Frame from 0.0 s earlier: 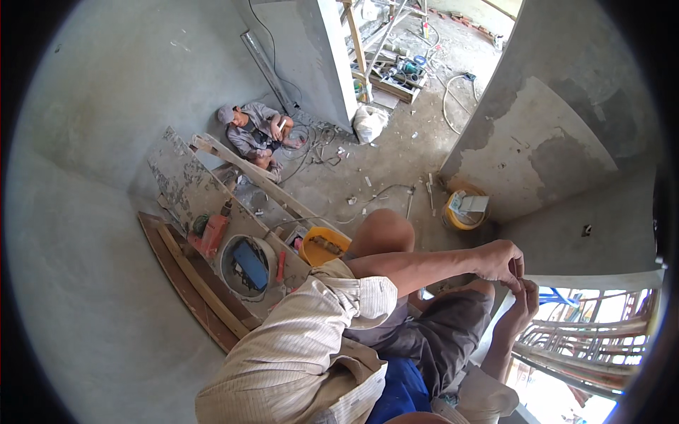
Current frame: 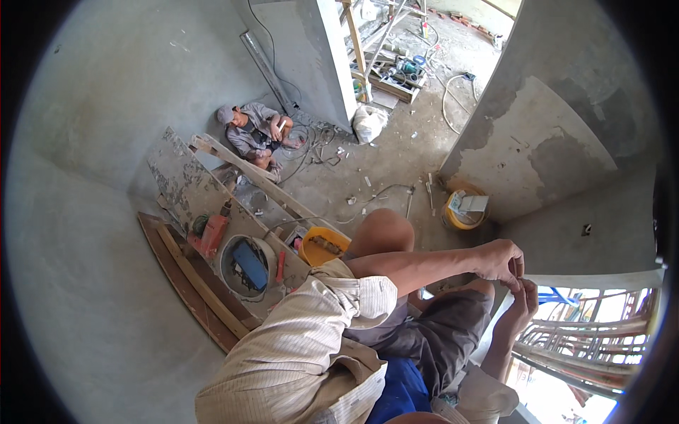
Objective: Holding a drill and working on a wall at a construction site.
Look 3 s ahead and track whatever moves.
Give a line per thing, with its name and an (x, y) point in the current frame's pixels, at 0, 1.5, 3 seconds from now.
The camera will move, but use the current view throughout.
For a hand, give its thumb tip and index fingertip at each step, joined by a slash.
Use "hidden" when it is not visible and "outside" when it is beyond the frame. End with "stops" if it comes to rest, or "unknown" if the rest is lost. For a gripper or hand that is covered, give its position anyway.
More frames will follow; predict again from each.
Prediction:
small white cigarette: hidden (509, 253) (471, 238)
left hand: (515, 287)/(516, 274) (514, 257)/(511, 254) (475, 266)/(463, 258)
right hand: (522, 280)/(517, 281) (468, 338)/(468, 336) (462, 321)/(459, 321)

